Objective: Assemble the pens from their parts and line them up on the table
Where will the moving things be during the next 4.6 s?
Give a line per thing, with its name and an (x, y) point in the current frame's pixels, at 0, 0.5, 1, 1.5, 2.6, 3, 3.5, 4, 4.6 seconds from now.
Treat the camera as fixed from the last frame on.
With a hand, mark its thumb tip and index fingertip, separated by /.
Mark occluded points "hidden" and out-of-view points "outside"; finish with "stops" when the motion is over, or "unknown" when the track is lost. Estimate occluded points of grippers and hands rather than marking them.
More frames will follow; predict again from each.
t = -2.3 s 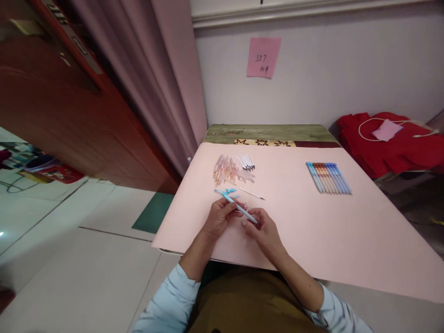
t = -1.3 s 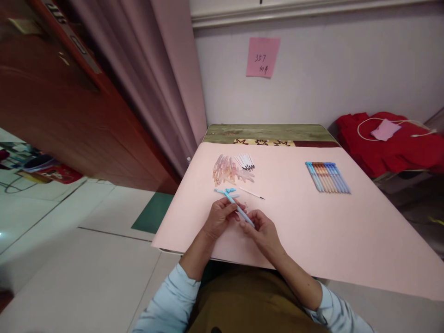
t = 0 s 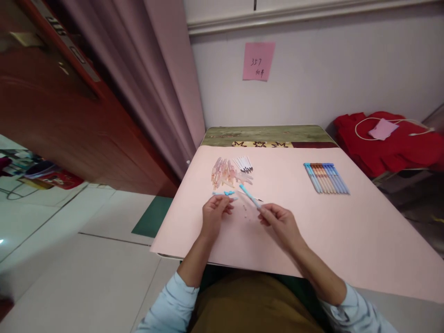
light blue pen: (252, 198) (260, 184) (261, 183) (262, 184) (253, 192) (294, 165) (306, 172) (306, 172) (308, 178)
small blue pen cap: (226, 192) (230, 192) (245, 181) (244, 182) (241, 181) (291, 153) (304, 162) stops
left hand: (228, 198)/(229, 198) (231, 192)/(233, 192) (247, 182)/(246, 180) (247, 182)/(245, 179) (249, 181)/(241, 176) (227, 195)/(221, 188) (222, 201)/(220, 199) (222, 202)/(221, 200) (209, 198)/(207, 198)
right hand: (261, 208)/(259, 212) (272, 188)/(270, 191) (279, 184)/(277, 187) (280, 185)/(278, 188) (262, 202)/(263, 202) (298, 182)/(298, 185) (311, 182)/(310, 184) (309, 178)/(312, 180) (272, 197)/(273, 205)

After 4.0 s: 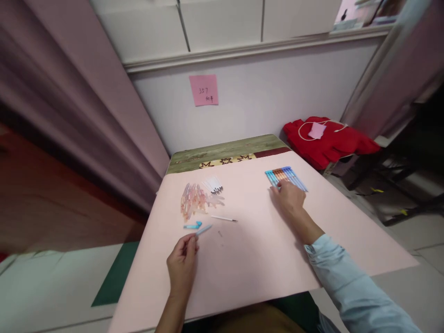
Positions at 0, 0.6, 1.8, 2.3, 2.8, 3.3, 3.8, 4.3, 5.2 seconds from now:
light blue pen upper barrel: (190, 227) (190, 227) (221, 229) (233, 228) (219, 226) (191, 230) (190, 232) (201, 246) (205, 240)
left hand: (195, 239)/(195, 236) (180, 239)/(178, 239) (222, 230)/(221, 228) (234, 232)/(232, 228) (223, 230)/(222, 229) (194, 231)/(195, 230) (192, 234)/(193, 231) (201, 249)/(203, 243) (211, 244)/(210, 239)
right hand: (275, 187)/(278, 188) (245, 217)/(249, 224) (241, 217)/(242, 220) (234, 231)/(233, 226) (237, 226)/(236, 221) (234, 232)/(231, 233) (227, 245)/(225, 247) (231, 233)/(228, 233) (219, 243)/(217, 243)

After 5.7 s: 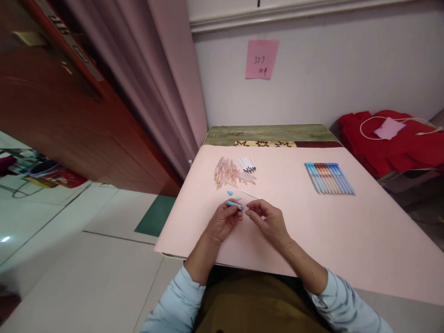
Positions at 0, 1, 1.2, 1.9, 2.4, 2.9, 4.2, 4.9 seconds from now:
light blue pen upper barrel: (234, 205) (230, 201) (230, 201) (231, 202) (236, 205) (232, 203) (216, 196) (223, 196)
light blue pen lower barrel: (235, 200) (235, 200) (235, 200) (235, 200) (235, 200) hidden (234, 200) (283, 208)
left hand: (237, 206)/(237, 204) (232, 202)/(231, 200) (232, 202)/(231, 200) (234, 204)/(234, 202) (241, 208)/(240, 205) (236, 205)/(236, 203) (215, 196)/(218, 194) (226, 196)/(228, 196)
right hand: (248, 210)/(249, 208) (252, 205)/(253, 208) (255, 203)/(254, 204) (247, 208)/(247, 211) (247, 210)/(248, 214) (240, 204)/(248, 212) (241, 202)/(242, 202) (292, 213)/(287, 210)

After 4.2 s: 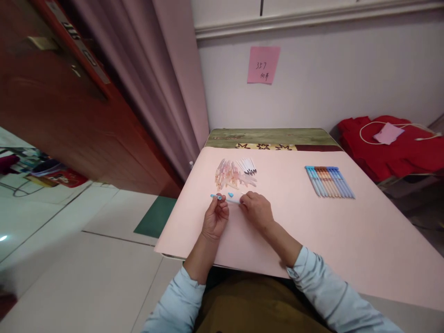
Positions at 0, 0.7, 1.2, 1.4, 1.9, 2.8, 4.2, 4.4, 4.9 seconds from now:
light blue pen upper barrel: (217, 197) (224, 198) (231, 199) (233, 198) (237, 197) (250, 169) (252, 172) stops
light blue pen lower barrel: (234, 202) (282, 211) (276, 208) (276, 208) (267, 204) (277, 175) (273, 180) stops
white ink refill: (251, 197) (251, 197) (251, 197) (251, 197) (254, 198) (274, 166) hidden hidden hidden
left hand: (216, 197)/(219, 195) (227, 198)/(229, 197) (234, 200)/(236, 195) (238, 200)/(238, 194) (241, 198)/(243, 193) (254, 169)/(255, 170) (258, 171)/(258, 175) stops
right hand: (242, 204)/(243, 204) (292, 216)/(287, 213) (286, 212)/(280, 210) (286, 211)/(280, 209) (278, 207)/(272, 206) (280, 180)/(278, 179) (276, 184)/(277, 182) (275, 184)/(276, 183) (274, 184)/(274, 185)

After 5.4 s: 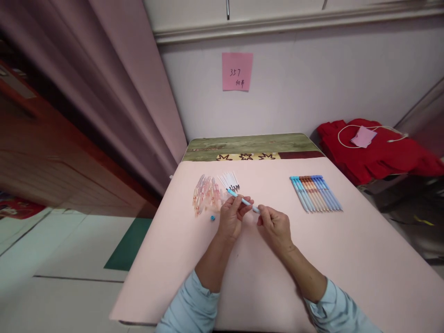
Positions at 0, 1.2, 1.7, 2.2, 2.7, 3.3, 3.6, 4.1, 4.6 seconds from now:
light blue pen upper barrel: (234, 194) (236, 195) (238, 194) (242, 191) (241, 194) (229, 216) (228, 217) (226, 217) (232, 212)
light blue pen lower barrel: (252, 206) (252, 209) (253, 208) (253, 204) (252, 208) (247, 218) (246, 220) (243, 224) (244, 229)
small blue pen cap: (212, 218) (212, 218) (212, 218) (212, 218) (212, 222) (217, 215) (218, 215) (217, 213) (227, 205)
left hand: (242, 196)/(243, 198) (244, 198)/(246, 202) (245, 198)/(247, 202) (218, 210)/(212, 208) (214, 224)/(214, 223) (221, 217)/(217, 213) (221, 218)/(220, 213) (221, 219)/(222, 211) (229, 219)/(225, 201)
right hand: (259, 207)/(257, 216) (258, 210)/(255, 223) (254, 211)/(256, 213) (257, 211)/(257, 212) (257, 213)/(256, 214) (257, 219)/(255, 221) (255, 220)/(254, 223) (249, 225)/(248, 223) (248, 234)/(247, 232)

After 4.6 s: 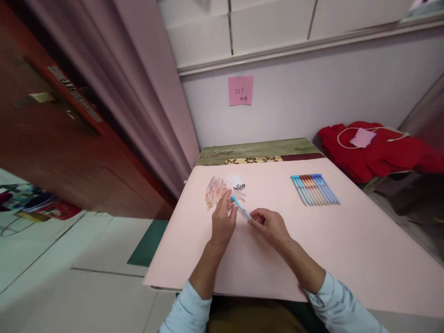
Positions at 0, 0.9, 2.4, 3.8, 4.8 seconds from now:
light blue pen upper barrel: (237, 203) (292, 181) (289, 179) (290, 179) (292, 185)
light blue pen lower barrel: (248, 216) (296, 192) (295, 194) (296, 195) (298, 197)
small blue pen cap: (233, 197) (290, 175) (287, 174) (287, 174) (289, 178)
left hand: (234, 207)/(231, 191) (237, 224)/(239, 219) (237, 222)/(239, 222) (237, 222)/(239, 222) (238, 228)/(241, 227)
right hand: (251, 220)/(251, 219) (299, 194)/(298, 193) (297, 181)/(291, 172) (287, 183)/(286, 175) (255, 209)/(254, 205)

